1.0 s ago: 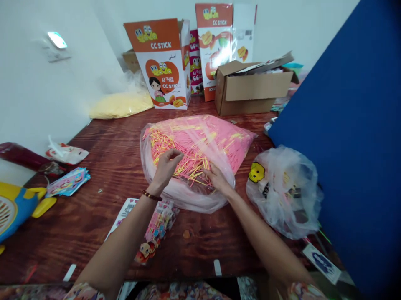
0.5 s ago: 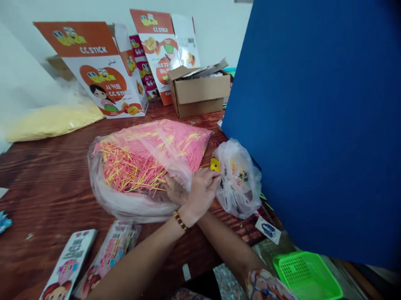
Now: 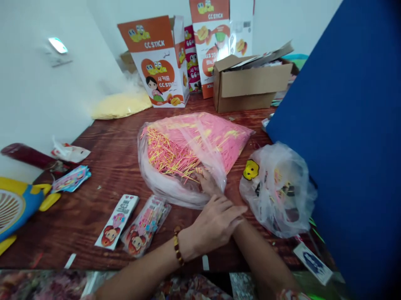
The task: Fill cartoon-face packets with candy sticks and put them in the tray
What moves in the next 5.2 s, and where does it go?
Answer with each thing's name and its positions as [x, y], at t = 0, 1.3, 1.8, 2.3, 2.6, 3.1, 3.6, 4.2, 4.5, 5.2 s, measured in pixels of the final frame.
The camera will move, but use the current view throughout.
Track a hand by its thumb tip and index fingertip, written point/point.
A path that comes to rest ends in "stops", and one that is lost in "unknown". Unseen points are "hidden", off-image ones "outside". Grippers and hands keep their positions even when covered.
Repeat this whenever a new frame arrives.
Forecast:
cartoon-face packet: [117, 221] [117, 221] [119, 219] [116, 219] [109, 219] [124, 221] [118, 213] [128, 216] [137, 211] [143, 203]
bunch of pink and yellow candy sticks: hidden [195, 171] [194, 172] [193, 174] [193, 175] [176, 171] [173, 176] [149, 177] [149, 168] [151, 174]
left hand: [242, 219]/[248, 210] [117, 204]/[119, 201] [125, 201]/[122, 201] [117, 199]/[121, 199] [110, 198]/[114, 198] [134, 193]/[136, 201] [123, 190]/[128, 189] [136, 191]/[137, 201] [142, 192]/[144, 201] [143, 187]/[146, 197]

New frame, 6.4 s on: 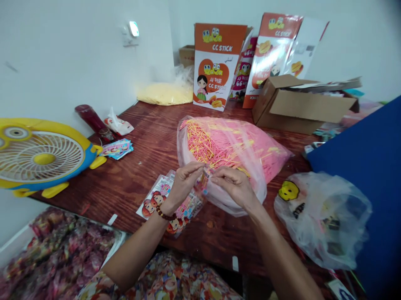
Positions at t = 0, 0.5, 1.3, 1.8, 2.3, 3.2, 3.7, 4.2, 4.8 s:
cartoon-face packet: [201, 183] [184, 201] [198, 202] [191, 206] stops
cartoon-face packet: [163, 193] [163, 193] [163, 193] [169, 186] [167, 188] [166, 188] [163, 192] [168, 182] [174, 184]
left hand: [204, 170]/[209, 169] [188, 183]/[188, 189] [187, 195]/[188, 185] [165, 178]/[160, 173] [165, 180]/[160, 177] [164, 178]/[161, 177] [160, 177]/[162, 178] [165, 172]/[163, 168] [170, 173]/[168, 170]
right hand: [213, 174]/[213, 178] [214, 178]/[212, 180] [241, 171]/[235, 168] [239, 170]/[236, 171] [240, 171]/[236, 171] [230, 173]/[227, 172] [233, 166]/[231, 169] unknown

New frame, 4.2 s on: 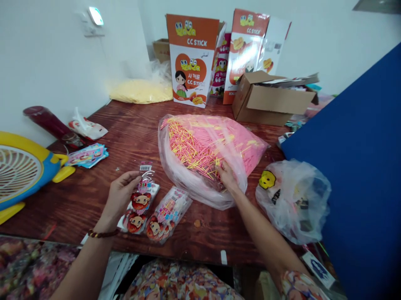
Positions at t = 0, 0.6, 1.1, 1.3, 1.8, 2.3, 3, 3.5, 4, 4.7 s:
cartoon-face packet: [143, 191] [147, 193] [173, 198] [181, 196] [180, 200] [185, 198] [187, 195] [187, 187] [180, 187] [171, 212]
bunch of pink and yellow candy sticks: [217, 160] [219, 162] [216, 160] [207, 165] [198, 171] [217, 160] [202, 168] [191, 176] hidden hidden
left hand: [143, 178]/[142, 174] [149, 179]/[147, 175] [183, 180]/[179, 183] [193, 180]/[189, 183] [193, 184]/[184, 192] [194, 183]/[189, 193] [195, 179]/[197, 182] [189, 175]/[193, 174] [181, 173]/[186, 174] [168, 198]/[170, 192]

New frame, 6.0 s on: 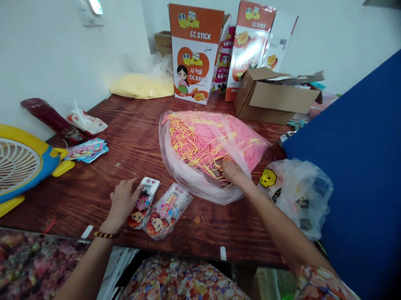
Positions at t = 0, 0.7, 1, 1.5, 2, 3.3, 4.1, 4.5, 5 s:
cartoon-face packet: [143, 203] [143, 202] [141, 201] [134, 195] [135, 194] [134, 192] [171, 197] [177, 198] [181, 193]
bunch of pink and yellow candy sticks: hidden [221, 158] [219, 160] [219, 162] [220, 163] hidden [189, 171] [204, 162] [209, 164]
left hand: [141, 185]/[137, 180] [143, 185]/[141, 184] [140, 183]/[140, 186] [131, 177]/[128, 177] [135, 176]/[129, 173] [143, 170]/[140, 173] [182, 182]/[179, 187] [185, 182]/[182, 192] [187, 179]/[187, 185]
right hand: [224, 170]/[222, 167] [219, 163]/[218, 165] [217, 163]/[215, 164] stops

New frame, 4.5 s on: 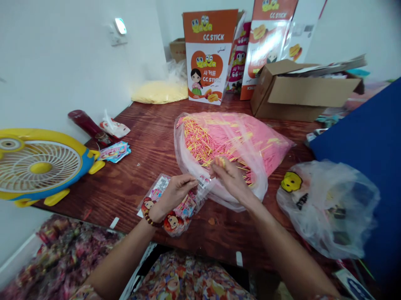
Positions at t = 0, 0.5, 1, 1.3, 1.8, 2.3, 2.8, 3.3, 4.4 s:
cartoon-face packet: [192, 197] [193, 193] [184, 188] [186, 183] [185, 179] [183, 190] [165, 205] [175, 210] [184, 210]
left hand: [199, 182]/[196, 191] [201, 179]/[201, 185] [203, 175]/[204, 177] [205, 172]/[206, 172] [201, 169]/[203, 167] [197, 169]/[199, 166] [194, 190]/[190, 190] [178, 206]/[178, 195] [159, 187]/[155, 182]
right hand: [213, 166]/[212, 170] [216, 161]/[208, 162] [214, 161]/[212, 148] [211, 165]/[204, 155] [214, 170]/[212, 171] [211, 168]/[211, 171] [200, 178]/[201, 181] [196, 194]/[197, 198] [232, 161]/[228, 160]

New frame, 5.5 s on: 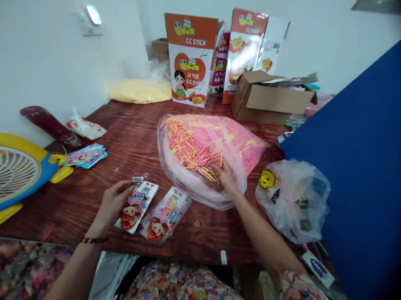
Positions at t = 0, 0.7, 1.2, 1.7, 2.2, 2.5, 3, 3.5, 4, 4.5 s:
cartoon-face packet: [133, 203] [133, 199] [179, 202] [187, 200] [189, 197] [188, 197] [181, 190] [171, 183] [133, 207] [139, 201]
bunch of pink and yellow candy sticks: [218, 165] [220, 163] [205, 167] [212, 163] [211, 165] [205, 166] [195, 175] hidden hidden hidden
left hand: [138, 187]/[137, 184] [138, 182]/[135, 182] [193, 182]/[188, 186] [195, 182]/[191, 190] [196, 180]/[195, 187] [196, 179]/[197, 181] [192, 174]/[195, 173] [180, 171]/[185, 170] [142, 188]/[142, 192] [156, 194]/[157, 189]
right hand: [214, 166]/[213, 164] [215, 162]/[215, 165] [201, 170]/[202, 171] [208, 165]/[208, 168] [208, 161]/[203, 161] [203, 164]/[202, 150] [202, 173]/[201, 171] [192, 169]/[193, 173] [216, 168]/[213, 171] [210, 165]/[207, 159]

